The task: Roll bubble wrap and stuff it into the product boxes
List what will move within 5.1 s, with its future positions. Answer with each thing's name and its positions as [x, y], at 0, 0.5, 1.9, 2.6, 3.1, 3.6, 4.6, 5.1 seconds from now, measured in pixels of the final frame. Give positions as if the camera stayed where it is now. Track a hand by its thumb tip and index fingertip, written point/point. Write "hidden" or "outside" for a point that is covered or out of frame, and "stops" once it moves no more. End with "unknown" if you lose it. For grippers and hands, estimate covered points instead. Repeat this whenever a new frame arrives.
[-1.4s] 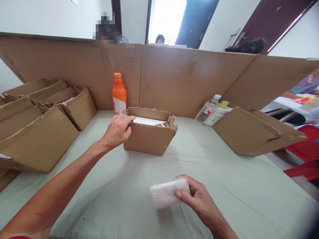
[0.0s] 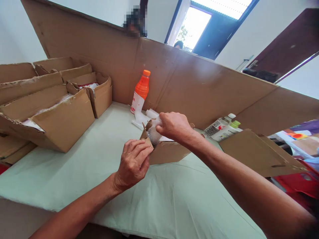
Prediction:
open cardboard box with white product: [168, 147] [166, 147] [171, 143] [135, 139] [118, 113] [116, 98] [113, 99] [113, 99]
left hand: [146, 155]/[155, 150] [143, 156]/[152, 152] [148, 161]/[148, 142] [119, 171]/[110, 151] [120, 148]/[114, 129] [120, 121]/[115, 112] [117, 129]/[118, 126] [160, 173]/[161, 161]
right hand: [160, 126]/[162, 124] [150, 127]/[157, 131] [183, 151]/[184, 144] [151, 143]/[153, 132] [124, 131]/[127, 120] [116, 117]/[122, 111] [143, 161]/[139, 152] [212, 163]/[212, 157]

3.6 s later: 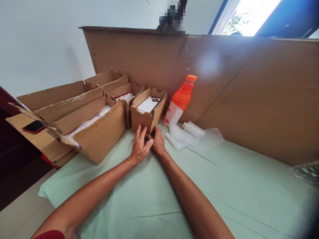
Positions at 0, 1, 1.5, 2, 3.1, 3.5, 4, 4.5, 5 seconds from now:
open cardboard box with white product: outside outside outside outside hidden outside [226, 204] [226, 206] [213, 196]
bubble wrap strip: [193, 130] [193, 130] [193, 130] [193, 130] [193, 130] [193, 130] [193, 130] [215, 126] outside
left hand: [151, 139]/[146, 127] [146, 146]/[147, 142] [208, 233]/[209, 211] outside outside [206, 231]/[199, 206] [180, 201]/[170, 179] [175, 199]/[167, 180] [183, 204]/[172, 179]
right hand: [146, 131]/[153, 124] [179, 203]/[174, 185] outside outside unknown

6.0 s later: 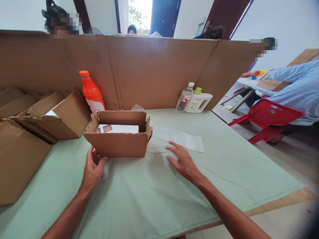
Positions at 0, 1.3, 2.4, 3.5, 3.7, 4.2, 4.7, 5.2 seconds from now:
bubble wrap strip: [179, 139] [156, 184] [162, 183] [160, 194] [155, 207] [151, 208] [152, 194] [151, 202]
left hand: [106, 154]/[96, 144] [144, 202]/[143, 178] [151, 199]/[154, 181] [144, 207]/[137, 186] [149, 209]/[141, 187] [142, 210]/[135, 183] [143, 218]/[133, 188] [136, 214]/[139, 182]
right hand: [169, 157]/[164, 148] [176, 218]/[169, 214] [174, 215]/[168, 208] [168, 207]/[165, 198] [163, 218]/[159, 208] [160, 205]/[161, 205] [151, 208]/[152, 199] [150, 209]/[148, 182]

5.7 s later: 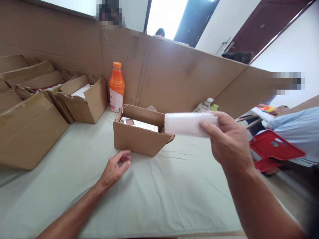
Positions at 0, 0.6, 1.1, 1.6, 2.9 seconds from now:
open cardboard box with white product: [141, 131] [141, 131] [141, 131] [142, 130] [49, 128]
bubble wrap strip: [162, 163] [164, 130] [163, 131] stops
left hand: [130, 160]/[131, 152] [129, 165]/[134, 158] [129, 163]/[133, 158] [124, 139]/[118, 127] [64, 168]/[44, 156]

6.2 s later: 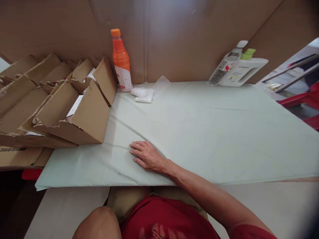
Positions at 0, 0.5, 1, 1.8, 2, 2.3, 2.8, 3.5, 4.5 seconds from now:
bubble wrap strip: [86, 91] [86, 91] [86, 91] [86, 91] [86, 91] [86, 91] [95, 92] [146, 84] [146, 84]
right hand: [134, 160]/[130, 153] [134, 159]/[129, 153] [127, 233]/[120, 229] [136, 142]/[132, 142] [131, 111]/[129, 111] [96, 82]/[95, 84] [87, 87]/[88, 89] [124, 67]/[125, 70] [95, 83]/[97, 87]

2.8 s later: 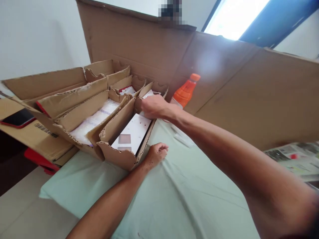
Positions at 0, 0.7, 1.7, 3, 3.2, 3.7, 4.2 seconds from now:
bubble wrap strip: [144, 112] [187, 123] stops
bubble wrap sheet: hidden hidden hidden hidden hidden [104, 111] [108, 73]
left hand: [166, 152]/[169, 148] [166, 152]/[170, 149] [166, 152]/[171, 149] [169, 152]/[170, 151] [175, 158]/[178, 156] [105, 109]/[108, 107] [108, 79]/[105, 79]
right hand: [148, 109]/[146, 109] [192, 109]/[190, 111] [151, 105]/[148, 108] [198, 132]/[198, 129] [202, 135]/[200, 130] [194, 148]/[191, 145] [199, 149]/[195, 144]

